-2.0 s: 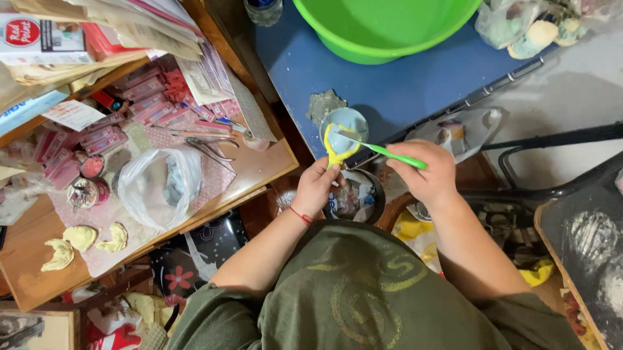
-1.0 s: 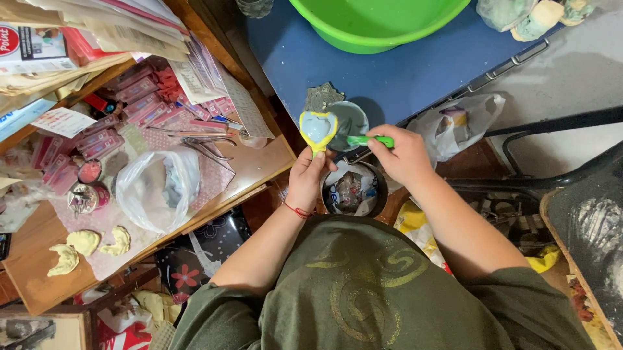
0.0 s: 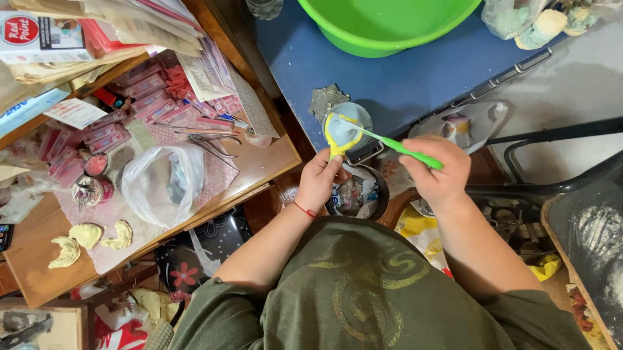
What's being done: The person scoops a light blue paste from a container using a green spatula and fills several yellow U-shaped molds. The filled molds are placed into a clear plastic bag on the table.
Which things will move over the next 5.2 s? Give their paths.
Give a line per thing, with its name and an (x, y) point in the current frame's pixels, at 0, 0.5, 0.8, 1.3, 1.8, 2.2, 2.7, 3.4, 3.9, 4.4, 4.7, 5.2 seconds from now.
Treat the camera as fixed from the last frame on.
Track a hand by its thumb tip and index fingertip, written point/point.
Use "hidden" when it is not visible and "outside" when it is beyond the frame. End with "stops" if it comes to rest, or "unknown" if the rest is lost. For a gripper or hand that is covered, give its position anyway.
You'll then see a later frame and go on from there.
yellow dental mold with blue paste: (342, 133) (345, 137) (348, 139) (345, 137) (342, 137) (342, 138) (321, 146) (446, 195) outside outside outside outside
green spatula: (391, 144) (386, 146) (386, 147) (382, 151) (388, 143) (387, 139) (373, 129) (400, 128) stops
left hand: (339, 159)/(346, 162) (341, 161)/(348, 166) (343, 162)/(345, 174) (340, 158)/(345, 168) (339, 160)/(346, 164) (339, 162)/(347, 165) (319, 169)/(330, 169) (422, 212)/(432, 210) outside outside outside outside
right hand: (399, 154)/(402, 141) (393, 154)/(394, 142) (392, 155)/(391, 146) (386, 160)/(385, 151) (397, 151)/(398, 141) (401, 149)/(398, 138) (381, 124)/(384, 122) (473, 251)/(486, 238) outside outside outside outside

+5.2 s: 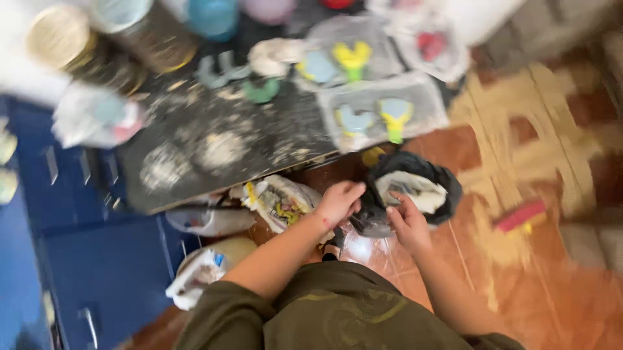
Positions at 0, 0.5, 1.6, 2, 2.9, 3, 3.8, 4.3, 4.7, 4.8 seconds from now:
green spatula: outside outside outside outside (338, 190) (361, 171) (402, 160) (391, 147) (378, 173) (391, 164)
blue-gray mixing bowl of paste: outside outside outside (92, 304) (320, 157) (336, 151) (379, 145) (371, 140) (373, 136) (366, 132)
left hand: (363, 186)/(364, 200) (149, 324)/(153, 318) outside (40, 324)/(74, 288) (288, 159)/(295, 138) (307, 145)/(316, 129) (363, 126)/(368, 114) (370, 131)/(362, 111) (363, 133)/(357, 108) (353, 120)/(348, 108)
right hand: (391, 209)/(392, 194) (174, 281)/(168, 276) outside outside (355, 205)/(344, 194) (382, 190)/(371, 176) (419, 166)/(416, 159) (413, 165)/(412, 154) (394, 186)/(382, 182) (406, 175)/(397, 171)

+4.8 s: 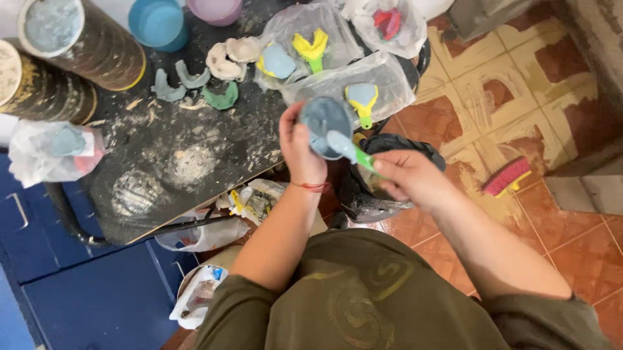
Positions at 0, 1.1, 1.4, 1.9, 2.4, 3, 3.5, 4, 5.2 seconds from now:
green spatula: (358, 156) (390, 86) (389, 83) (377, 87) (394, 81) (373, 113) (400, 96) (384, 104) (373, 93)
blue-gray mixing bowl of paste: (326, 127) (305, 156) (304, 156) (304, 155) (303, 155) (314, 139) (303, 142) (292, 148) (293, 149)
left hand: (309, 118)/(304, 106) (269, 148)/(285, 135) (268, 148)/(284, 136) (267, 147)/(284, 135) (266, 146)/(282, 135) (283, 126)/(295, 116) (270, 133)/(286, 123) (259, 135)/(273, 125) (256, 140)/(268, 129)
right hand: (374, 165)/(365, 162) (397, 87)/(397, 81) (400, 85)/(400, 77) (382, 89)/(382, 82) (401, 84)/(404, 77) (384, 117)/(381, 106) (404, 117)/(408, 103) (386, 124)/(391, 111) (387, 97)/(380, 91)

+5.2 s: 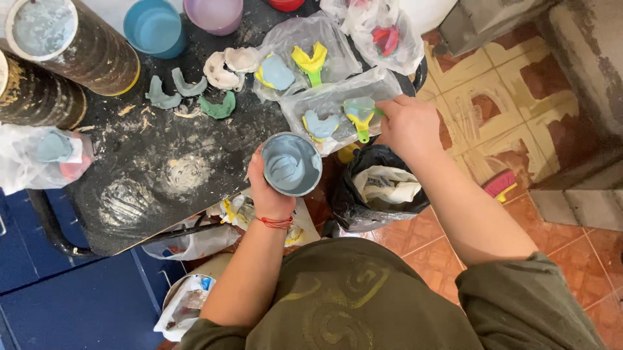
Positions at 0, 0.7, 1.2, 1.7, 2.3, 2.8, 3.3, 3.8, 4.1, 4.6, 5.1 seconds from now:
green spatula: (372, 110) (364, 117) (367, 112) (393, 107) (389, 120) (385, 141) (330, 182) (382, 113) (387, 109) (380, 109) (331, 151)
blue-gray mixing bowl of paste: (291, 164) (290, 164) (291, 163) (293, 165) (296, 165) (307, 162) (304, 158) (296, 165) (293, 167) (294, 165) (282, 173)
left hand: (254, 155)/(267, 143) (252, 156)/(265, 143) (253, 155)/(266, 144) (254, 154)/(268, 143) (256, 154)/(270, 143) (274, 146)/(284, 136) (292, 147)/(286, 123) (258, 156)/(267, 140) (256, 156)/(266, 140) (256, 156)/(266, 142) (251, 153)/(263, 140)
right hand: (386, 114)/(379, 109) (370, 134)/(368, 124) (380, 127)/(378, 116) (403, 116)/(399, 108) (398, 129)/(397, 120) (389, 146)/(382, 137) (348, 197)/(342, 183) (398, 125)/(399, 114) (402, 118)/(400, 108) (396, 116)/(394, 108) (363, 153)/(345, 143)

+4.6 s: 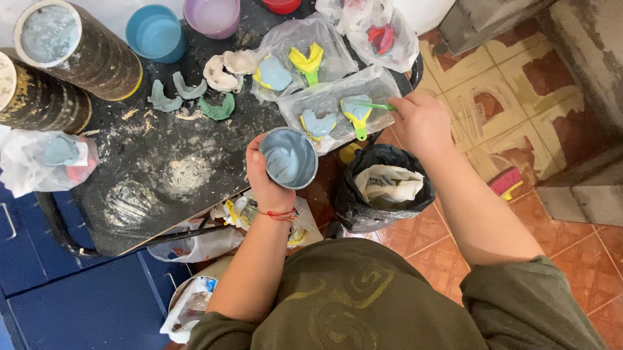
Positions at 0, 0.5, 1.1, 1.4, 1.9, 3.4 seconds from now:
green spatula: (377, 105) (328, 146) (276, 179) (274, 188) (255, 143) (278, 166)
blue-gray mixing bowl of paste: (288, 157) (277, 165) (218, 218) (174, 237) (160, 169) (149, 177)
tall dark canister with blue-stained lid: (80, 52) (80, 52) (80, 52) (80, 52) (80, 52) (47, 193)
left hand: (254, 152)/(265, 139) (250, 150)/(261, 137) (221, 182)/(233, 167) (182, 215)/(188, 200) (199, 175)/(194, 153) (57, 215)/(31, 207)
right hand: (393, 112)/(391, 104) (360, 148)/(341, 138) (294, 181)/(293, 181) (286, 189)/(282, 196) (260, 149)/(256, 157) (291, 198)/(293, 186)

